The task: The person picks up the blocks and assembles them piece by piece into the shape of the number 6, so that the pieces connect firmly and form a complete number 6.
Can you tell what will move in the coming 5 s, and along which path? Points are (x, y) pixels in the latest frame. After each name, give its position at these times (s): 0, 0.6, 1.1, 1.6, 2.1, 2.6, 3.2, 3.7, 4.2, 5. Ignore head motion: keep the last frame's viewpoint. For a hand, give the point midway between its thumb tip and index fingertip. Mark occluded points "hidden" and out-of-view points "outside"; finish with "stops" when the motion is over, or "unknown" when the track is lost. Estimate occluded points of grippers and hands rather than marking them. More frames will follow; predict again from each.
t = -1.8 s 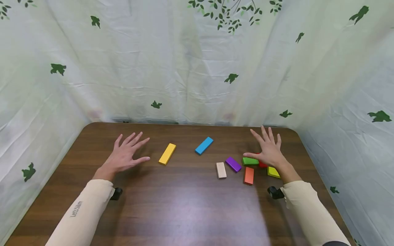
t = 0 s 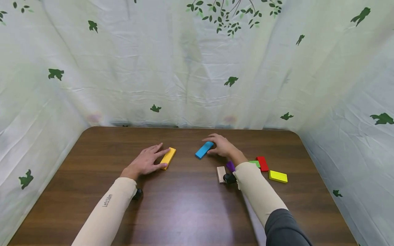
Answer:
blue block: (204, 150) (204, 150) (204, 150) (203, 150) (200, 149) (198, 147) (188, 144) (183, 142) (179, 142) (178, 141)
right hand: (199, 146) (198, 148) (198, 148) (199, 148) (196, 148) (193, 146) (185, 143) (179, 141) (176, 141) (175, 140)

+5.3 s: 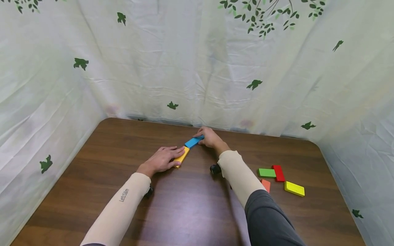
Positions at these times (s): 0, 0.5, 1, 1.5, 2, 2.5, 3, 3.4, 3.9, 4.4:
beige block: (239, 180) (239, 180) (239, 180) (239, 180) (239, 180) (239, 180) (239, 180) (239, 181) (237, 180) (230, 180)
right hand: (190, 140) (190, 139) (193, 137) (199, 138) (209, 147) (221, 158) (228, 171) (229, 179) (228, 181) (223, 179)

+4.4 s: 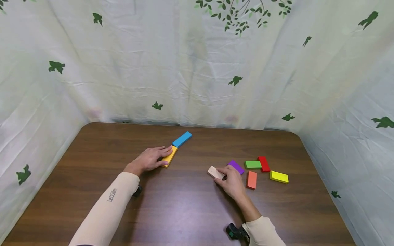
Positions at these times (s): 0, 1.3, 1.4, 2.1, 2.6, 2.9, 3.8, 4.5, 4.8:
beige block: (215, 174) (179, 173) (177, 173) (172, 172) stops
right hand: (210, 174) (174, 174) (172, 174) (167, 174) stops

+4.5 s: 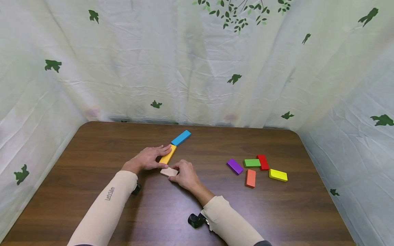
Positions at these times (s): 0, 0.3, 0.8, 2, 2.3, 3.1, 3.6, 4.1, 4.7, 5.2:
purple block: (235, 167) (235, 167) (235, 167) (235, 166) (234, 166) (228, 169) (211, 172) (195, 174) (186, 179) (183, 180)
right hand: (164, 174) (164, 173) (177, 165) (228, 164) (227, 166) (222, 169) (205, 172) (189, 175) (179, 180) (177, 182)

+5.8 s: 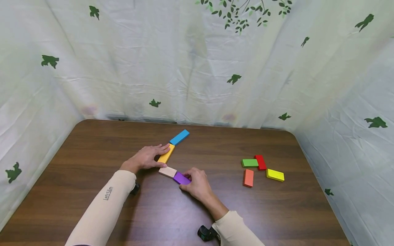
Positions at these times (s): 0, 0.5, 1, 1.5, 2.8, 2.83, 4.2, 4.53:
right hand: (176, 181) (175, 181) (176, 181) (178, 178) (242, 173) (242, 173) (239, 178) (238, 181)

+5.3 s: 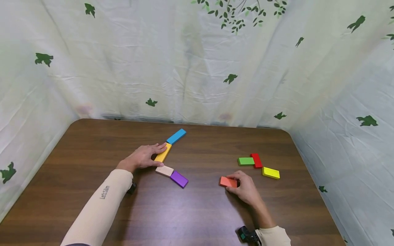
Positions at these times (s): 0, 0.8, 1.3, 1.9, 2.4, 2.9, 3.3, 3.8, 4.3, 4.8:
coral orange block: (228, 182) (212, 185) (195, 188) (187, 194) (183, 196) (175, 195) stops
right hand: (221, 182) (206, 186) (190, 189) (181, 195) (177, 197) (170, 196) stops

